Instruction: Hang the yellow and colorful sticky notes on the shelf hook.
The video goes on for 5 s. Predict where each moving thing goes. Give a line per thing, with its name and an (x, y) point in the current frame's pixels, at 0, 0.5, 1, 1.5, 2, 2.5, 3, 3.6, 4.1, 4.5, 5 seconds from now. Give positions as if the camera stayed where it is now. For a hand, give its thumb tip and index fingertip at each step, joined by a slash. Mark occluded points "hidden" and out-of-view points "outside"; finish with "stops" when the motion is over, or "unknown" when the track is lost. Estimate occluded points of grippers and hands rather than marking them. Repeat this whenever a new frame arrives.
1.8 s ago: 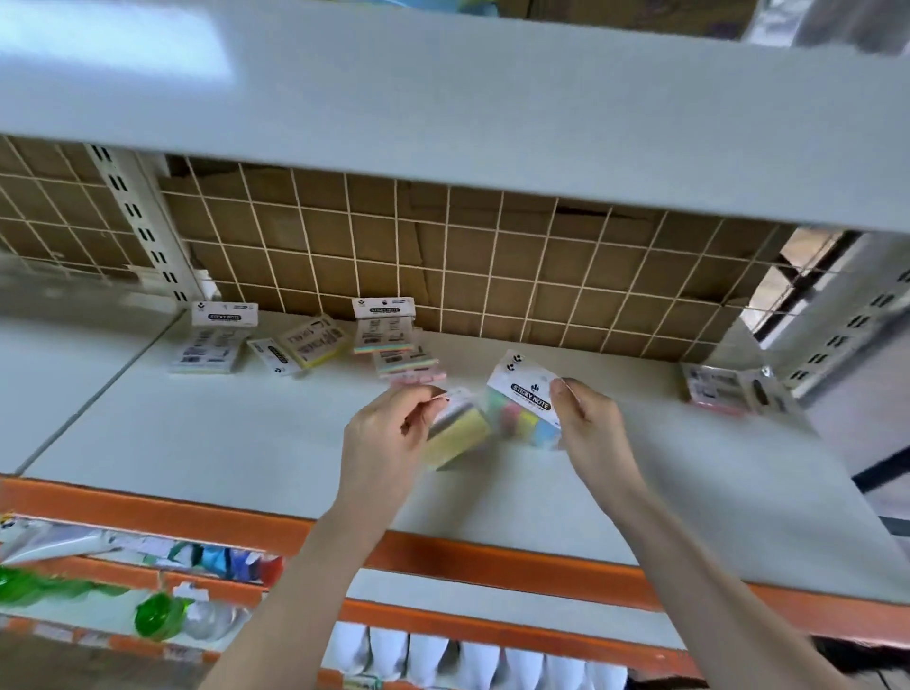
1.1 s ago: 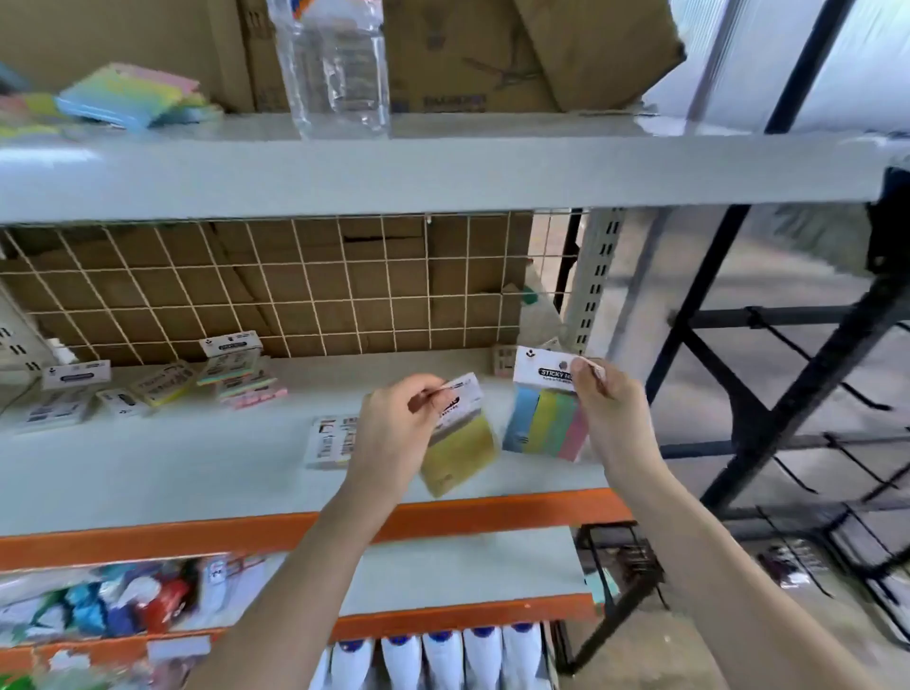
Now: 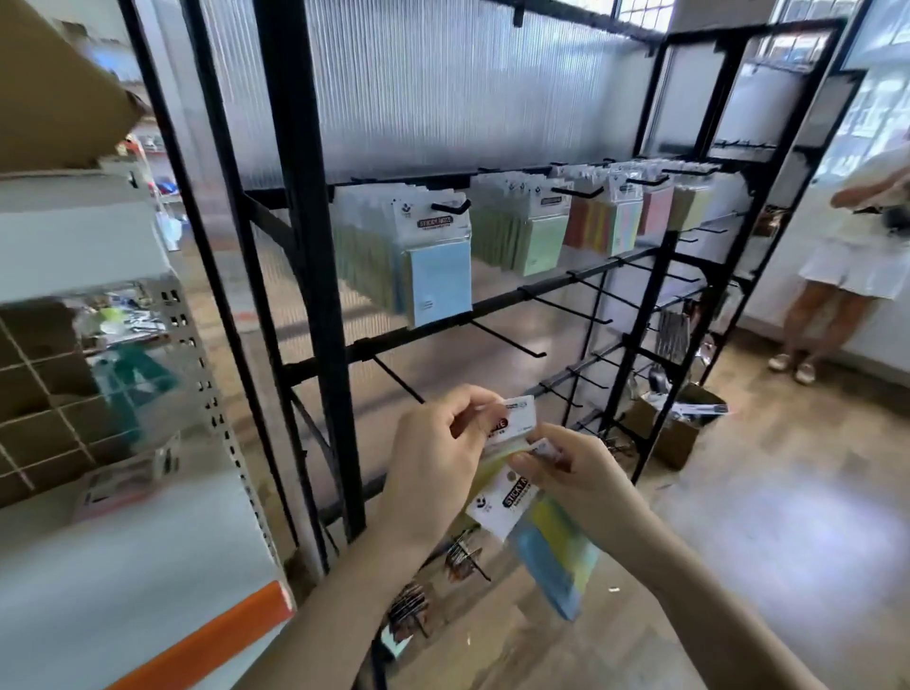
yellow sticky note pack: (495, 452) (529, 311) (560, 292) (653, 252) (683, 227) (669, 227) (646, 232) (694, 215) (728, 209) (751, 194) (769, 188)
multicolor sticky note pack (blue, yellow, green, pink): (545, 534) (568, 365) (606, 291) (669, 229) (676, 193) (657, 201) (626, 206) (632, 214) stops
left hand: (508, 405)/(515, 411) (530, 288)/(520, 305) (555, 268)/(542, 291) (641, 227)/(638, 233) (674, 187)/(654, 197) (644, 193)/(640, 204) (621, 200)/(612, 204) (658, 204)/(660, 211) (703, 211)/(711, 192) (725, 210)/(741, 186) (744, 190)/(754, 174)
right hand: (503, 458)/(505, 462) (558, 314)/(544, 319) (622, 247)/(606, 259) (673, 202)/(671, 210) (674, 165)/(677, 171) (654, 172)/(655, 178) (628, 184)/(634, 179) (705, 209)/(676, 213) (724, 205)/(721, 203) (744, 184)/(732, 189) (743, 171)/(753, 179)

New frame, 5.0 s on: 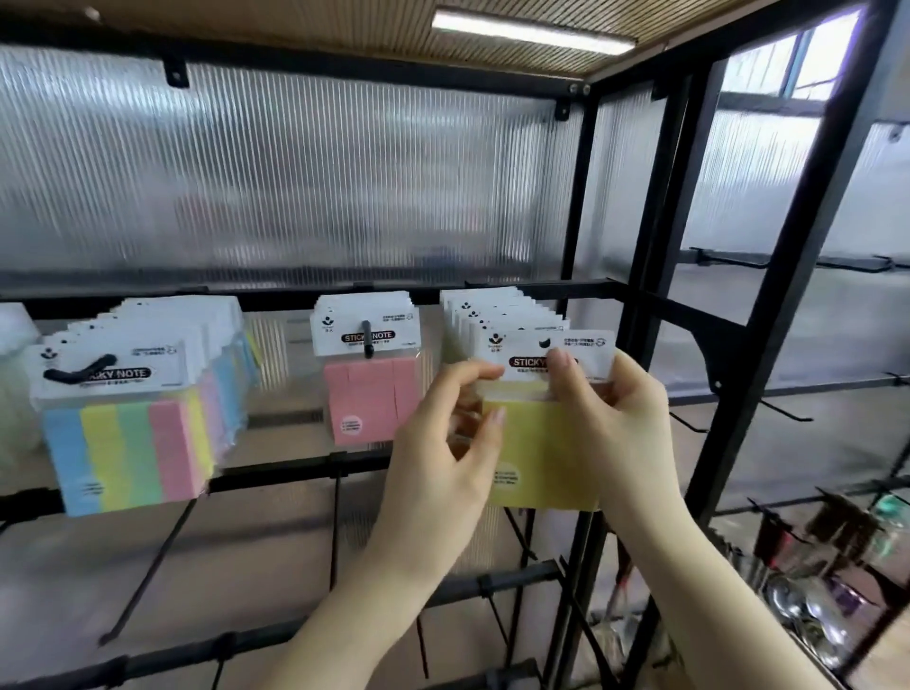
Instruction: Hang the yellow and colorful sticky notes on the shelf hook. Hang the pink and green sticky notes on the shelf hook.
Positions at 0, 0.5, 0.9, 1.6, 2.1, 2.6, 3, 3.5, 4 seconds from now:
yellow sticky note pack: (543, 423) (550, 412) (530, 394) (503, 373) (507, 381) (507, 381) hidden hidden hidden
left hand: (508, 406)/(515, 374) (515, 400)/(527, 363) (495, 417)/(489, 378) (467, 405)/(458, 370) (441, 488)/(455, 469) (132, 621)/(165, 596) outside unknown
right hand: (548, 351)/(548, 380) (565, 338)/(551, 375) (544, 358)/(569, 339) (515, 358)/(537, 348) (515, 466)/(520, 471) (229, 554)/(228, 576) outside unknown

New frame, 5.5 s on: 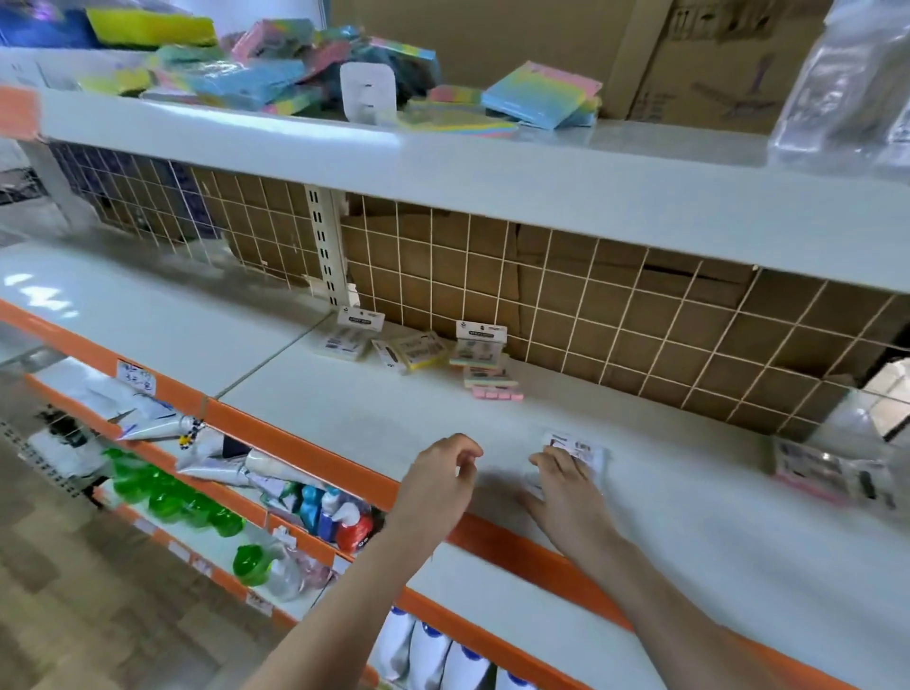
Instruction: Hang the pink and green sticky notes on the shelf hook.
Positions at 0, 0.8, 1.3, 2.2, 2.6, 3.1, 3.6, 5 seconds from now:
multicolor sticky note pack (green, pink, yellow, blue): (574, 458) (552, 410) (553, 415) (527, 420) (498, 458) (564, 474) (751, 576) hidden
pink sticky note pack: (479, 344) (479, 344) (460, 358) (445, 390) (464, 397) (529, 415) (677, 539) hidden
left hand: (464, 460)/(483, 456) (484, 366)/(476, 341) (462, 387)/(463, 366) (429, 409)/(429, 393) (440, 398)/(442, 399) (507, 419)/(503, 411) (696, 507)/(693, 493) unknown
right hand: (519, 485)/(529, 449) (518, 414)/(521, 409) (519, 423)/(527, 409) (527, 406)/(516, 409) (496, 400)/(482, 397) (567, 402)/(553, 411) (744, 517)/(741, 541) unknown

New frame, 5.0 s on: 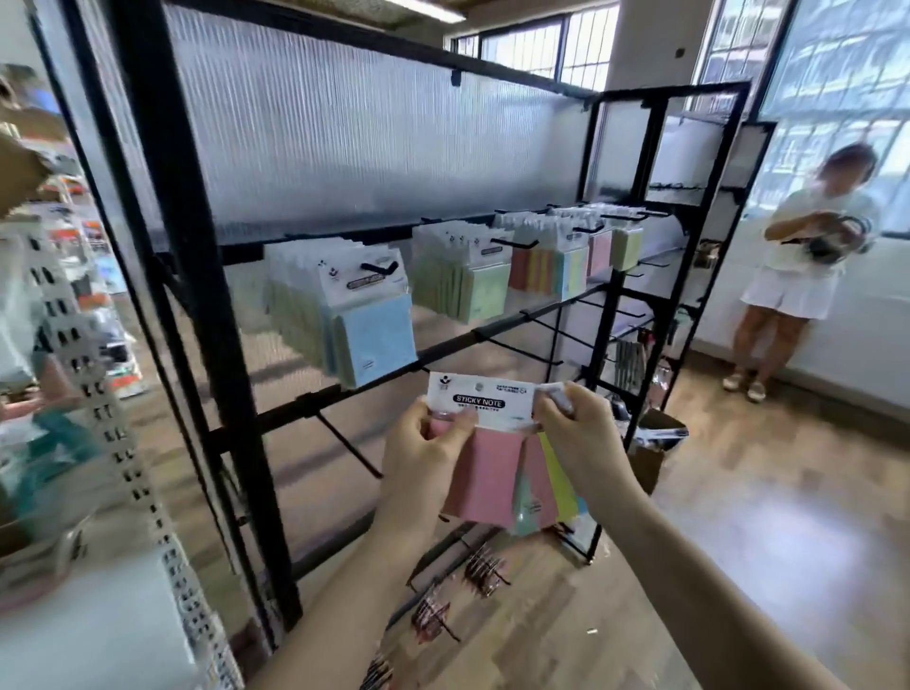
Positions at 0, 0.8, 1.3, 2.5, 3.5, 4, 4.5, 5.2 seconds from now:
multicolor sticky note pack (green, pink, yellow, blue): (547, 481) (616, 382) (693, 338) (647, 274) (639, 280) (618, 274) (588, 264) (556, 271)
pink sticky note pack: (481, 452) (561, 343) (652, 302) (632, 243) (608, 244) stops
left hand: (478, 407)/(472, 410) (561, 312)/(561, 323) (659, 273)/(653, 284) (639, 215)/(629, 237) (654, 247)/(642, 273) (629, 229)/(629, 235) (594, 223)/(606, 227) (557, 238)/(542, 235)
right hand: (537, 398)/(534, 420) (601, 314)/(595, 312) (670, 285)/(674, 293) (634, 217)/(645, 237) (643, 236)/(645, 232) (624, 234)/(625, 236) (602, 223)/(603, 231) (573, 236)/(573, 222)

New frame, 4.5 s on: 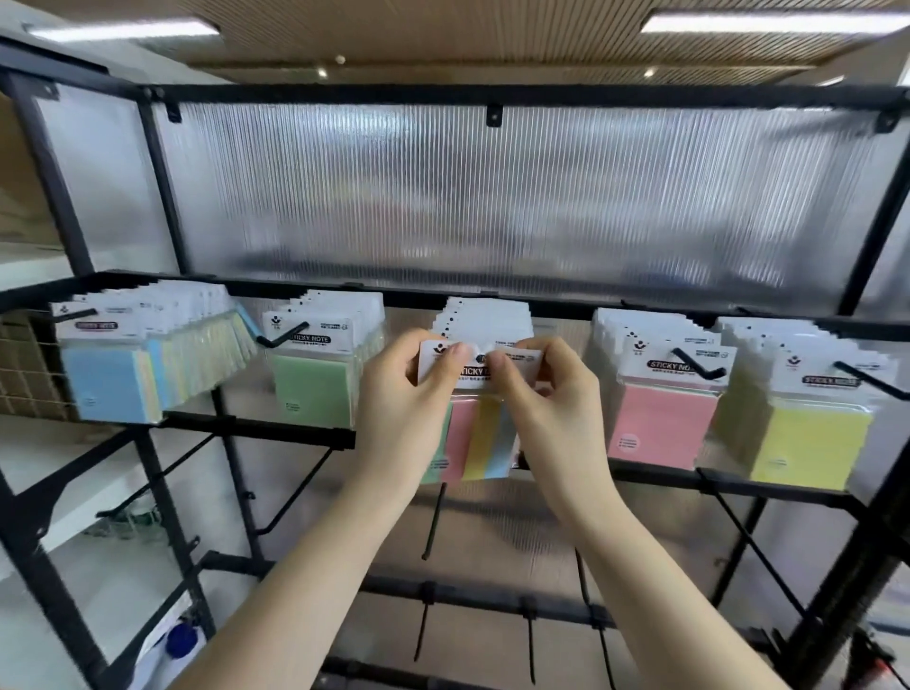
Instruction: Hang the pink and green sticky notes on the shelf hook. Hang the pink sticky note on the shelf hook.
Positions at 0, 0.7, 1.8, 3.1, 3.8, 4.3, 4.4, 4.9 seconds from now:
left hand: (465, 343)/(469, 357) (454, 352)/(428, 339) (375, 477)/(387, 469) outside outside outside outside outside
right hand: (491, 349)/(498, 366) (496, 358)/(521, 335) (479, 500)/(483, 496) outside outside outside outside outside

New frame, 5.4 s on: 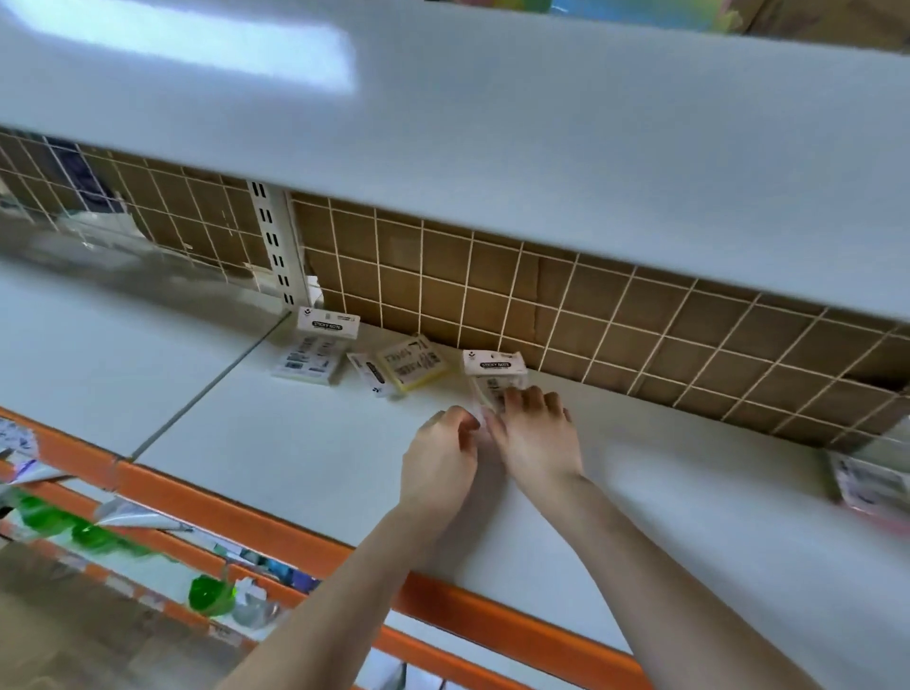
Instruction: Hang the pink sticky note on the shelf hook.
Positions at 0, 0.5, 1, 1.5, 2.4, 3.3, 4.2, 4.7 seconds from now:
pink sticky note pack: (496, 380) (570, 408) (587, 424) (611, 478) outside hidden hidden hidden
pink sticky note strips pack: (510, 403) (502, 393) (497, 419) (547, 457) outside hidden hidden hidden
left hand: (459, 431)/(473, 425) (524, 428)/(506, 399) (477, 441)/(479, 441) (518, 462)/(523, 443) outside unknown
right hand: (489, 413)/(515, 401) (595, 439)/(585, 433) (611, 443)/(609, 438) (620, 476)/(613, 480) outside unknown

